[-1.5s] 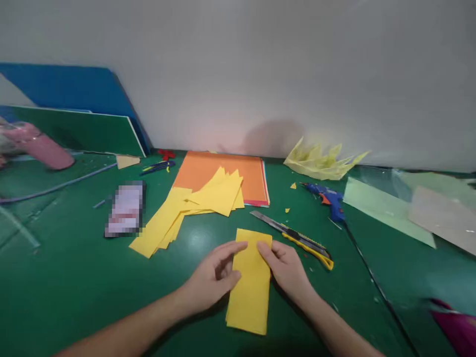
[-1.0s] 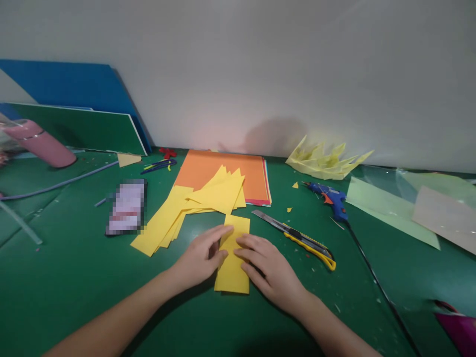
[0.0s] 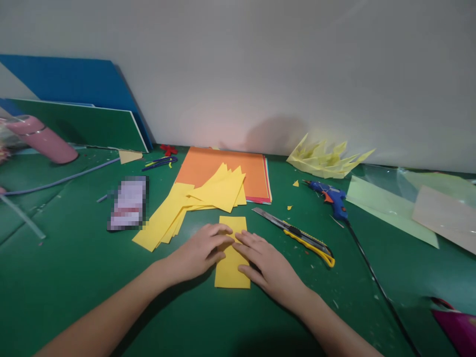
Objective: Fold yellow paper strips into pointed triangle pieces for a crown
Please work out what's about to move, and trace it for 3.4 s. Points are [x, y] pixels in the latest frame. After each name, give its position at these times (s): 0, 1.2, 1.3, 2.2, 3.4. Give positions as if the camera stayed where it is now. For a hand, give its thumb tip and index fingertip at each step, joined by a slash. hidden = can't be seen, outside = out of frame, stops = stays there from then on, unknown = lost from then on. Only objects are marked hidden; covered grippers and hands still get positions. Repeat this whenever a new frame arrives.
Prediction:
left hand: [223, 252]/[235, 246] [217, 267]/[239, 243] [216, 269]/[239, 243] [219, 271]/[239, 241] [236, 274]/[237, 246]
right hand: [238, 266]/[230, 245] [233, 291]/[217, 278] [233, 292]/[216, 278] [233, 300]/[218, 276] [243, 271]/[231, 263]

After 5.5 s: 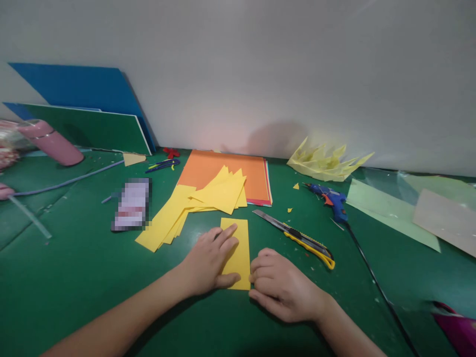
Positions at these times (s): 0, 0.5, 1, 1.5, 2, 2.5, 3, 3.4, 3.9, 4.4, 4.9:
yellow paper sheet: [236, 255] [236, 255] [232, 257] [227, 269] [233, 287] [233, 271] [243, 272] stops
left hand: [234, 277]/[236, 247] [235, 277]/[237, 247] [236, 276]/[238, 245] [235, 265]/[234, 257] [225, 245]/[231, 256] [226, 238]/[233, 240] [239, 253]/[239, 253] [236, 253]/[229, 241] [237, 253]/[229, 241] [236, 250]/[228, 239] [235, 248]/[224, 239]
right hand: [248, 291]/[258, 302] [263, 252]/[263, 274] [249, 262]/[238, 243] [249, 266]/[239, 255] [250, 271]/[237, 270] [250, 271]/[239, 279] [250, 258]/[252, 251] [250, 255]/[246, 247] [249, 254]/[253, 261] [247, 254]/[252, 261] [249, 250]/[252, 260]

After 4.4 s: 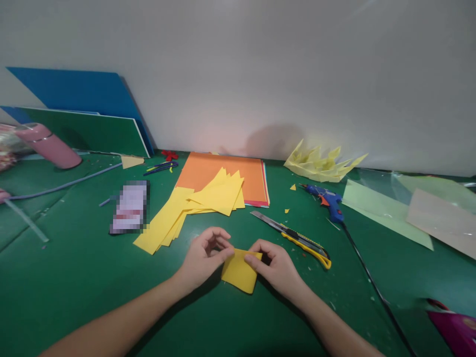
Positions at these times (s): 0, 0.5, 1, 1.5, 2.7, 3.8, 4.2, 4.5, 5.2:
yellow paper sheet: [241, 272] [238, 271] [237, 266] [238, 267] [238, 266] [239, 262] [240, 276] [235, 273] [237, 268]
left hand: [234, 251]/[226, 241] [233, 250]/[222, 240] [229, 246]/[219, 239] [230, 248]/[218, 237] [228, 247]/[218, 239] [229, 243]/[218, 238] [232, 259]/[242, 267] [232, 253]/[244, 258] [234, 254]/[248, 250]
right hand: [245, 255]/[250, 262] [248, 252]/[251, 261] [251, 245]/[253, 255] [249, 246]/[256, 256] [247, 244]/[252, 253] [248, 245]/[256, 255] [245, 254]/[245, 262] [243, 256]/[248, 266] [245, 251]/[252, 264]

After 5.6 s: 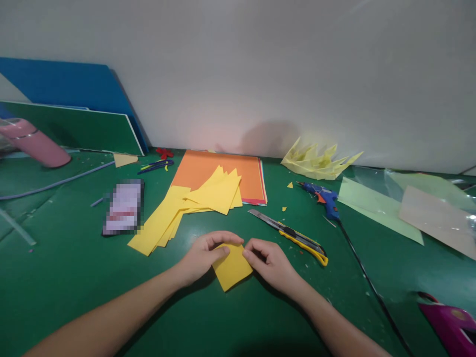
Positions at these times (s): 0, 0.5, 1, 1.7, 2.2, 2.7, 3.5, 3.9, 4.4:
yellow paper sheet: [233, 266] [220, 243] [222, 244] [224, 248] [225, 252] [232, 253] [238, 248] [240, 267] [244, 272]
left hand: [233, 251]/[241, 244] [217, 229]/[223, 221] [221, 228]/[226, 222] [226, 234]/[228, 220] [227, 238]/[231, 222] [228, 279]/[233, 223] [225, 238]/[219, 236] [223, 257]/[229, 219] [223, 253]/[232, 228]
right hand: [242, 251]/[249, 262] [248, 249]/[251, 260] [244, 254]/[249, 246] [241, 259]/[241, 240] [240, 256]/[235, 242] [248, 244]/[241, 250] [249, 245]/[252, 257] [246, 256]/[260, 268] [251, 254]/[263, 266]

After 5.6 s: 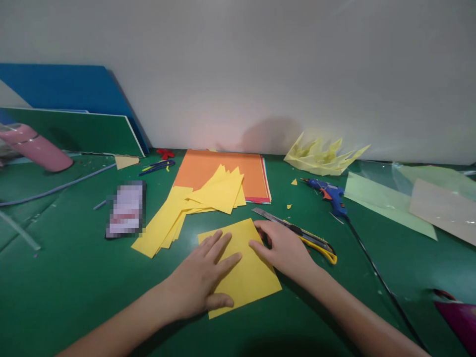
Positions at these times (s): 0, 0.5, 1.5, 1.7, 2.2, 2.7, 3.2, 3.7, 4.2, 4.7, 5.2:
left hand: [231, 307]/[240, 257] [232, 308]/[233, 250] [232, 307]/[236, 244] [232, 308]/[236, 244] [232, 307]/[234, 249] [233, 308]/[234, 249] [238, 313]/[236, 247] [236, 273]/[234, 248] [236, 273]/[233, 241] [236, 273]/[234, 241] [233, 272]/[232, 253]
right hand: [253, 240]/[250, 235] [245, 252]/[236, 251] [242, 263]/[235, 259] [243, 266]/[236, 260] [244, 264]/[236, 260] [244, 263]/[236, 259] [243, 263]/[236, 260] [242, 264]/[236, 261] [243, 264]/[235, 261] [243, 264]/[236, 261] [242, 262]/[238, 264]

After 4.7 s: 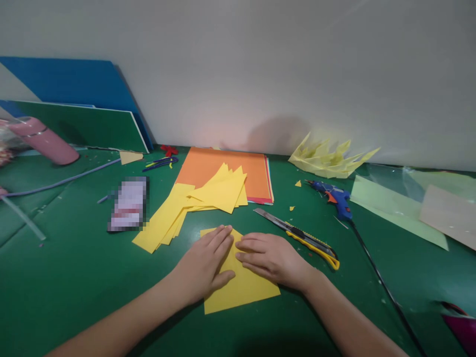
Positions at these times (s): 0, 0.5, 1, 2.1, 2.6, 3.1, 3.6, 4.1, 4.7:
left hand: [235, 272]/[234, 240] [232, 270]/[231, 251] [229, 268]/[233, 250] [231, 270]/[233, 250] [232, 270]/[236, 247] stops
right hand: [242, 264]/[235, 260] [242, 261]/[238, 263] [242, 238]/[230, 228] [244, 243]/[229, 232] [247, 243]/[230, 231] [244, 239]/[229, 229] [255, 249]/[244, 242] [259, 262]/[246, 251] [262, 263]/[254, 262]

